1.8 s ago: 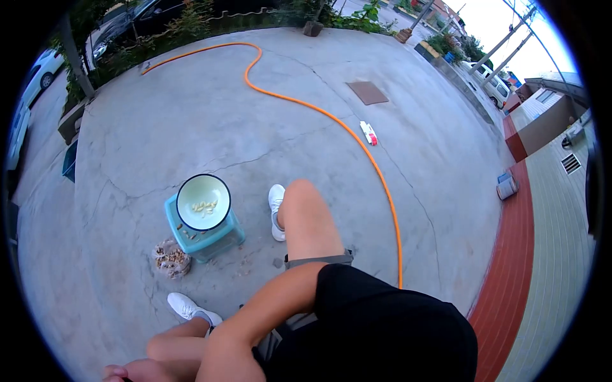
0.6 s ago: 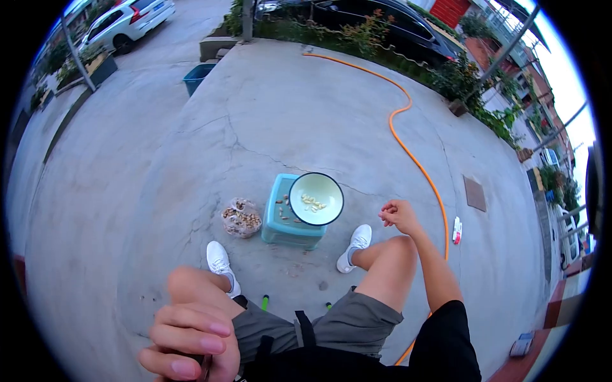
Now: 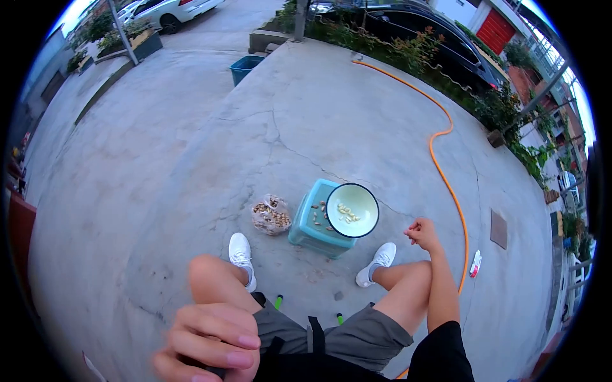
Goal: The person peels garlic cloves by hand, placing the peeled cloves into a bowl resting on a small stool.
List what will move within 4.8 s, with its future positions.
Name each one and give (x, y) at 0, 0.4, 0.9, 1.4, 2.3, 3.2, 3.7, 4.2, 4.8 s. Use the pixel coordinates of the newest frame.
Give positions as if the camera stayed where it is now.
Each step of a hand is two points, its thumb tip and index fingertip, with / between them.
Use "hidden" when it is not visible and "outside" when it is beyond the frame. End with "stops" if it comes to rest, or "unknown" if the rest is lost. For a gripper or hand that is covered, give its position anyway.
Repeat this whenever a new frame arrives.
right hand: (405, 230)/(410, 229) (410, 221)/(414, 222) (409, 232)/(412, 234) (403, 240)/(406, 240) (412, 222)/(415, 224) (405, 233)/(408, 233) (406, 224)/(410, 226) (401, 236)/(404, 237) (399, 238)/(403, 239)

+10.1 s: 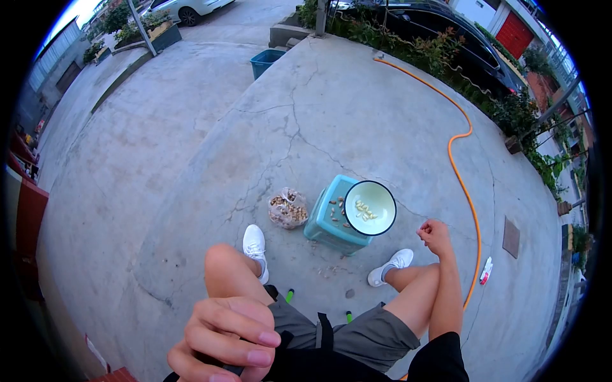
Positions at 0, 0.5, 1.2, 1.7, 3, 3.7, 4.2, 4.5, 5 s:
left hand: outside outside outside outside (256, 367)/(229, 370) outside outside outside outside

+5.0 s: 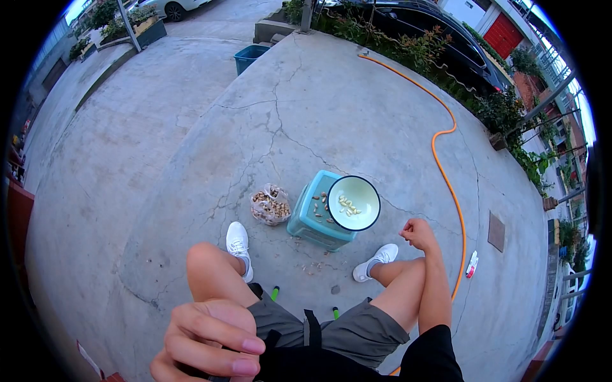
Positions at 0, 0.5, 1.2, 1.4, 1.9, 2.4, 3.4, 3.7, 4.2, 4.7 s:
small black handheld device: (206, 374) (206, 375) (206, 373) (206, 373) (206, 373) (206, 374) (207, 372) (208, 372) (194, 374) (187, 381)

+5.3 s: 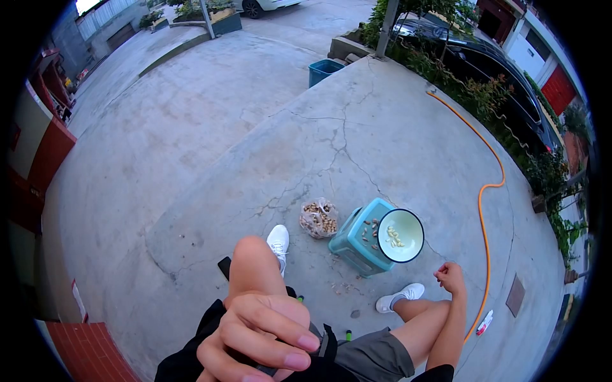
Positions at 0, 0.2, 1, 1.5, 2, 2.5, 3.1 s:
small black handheld device: (256, 365) (261, 365) (267, 366) (267, 366) (265, 367) (263, 366) (275, 356)

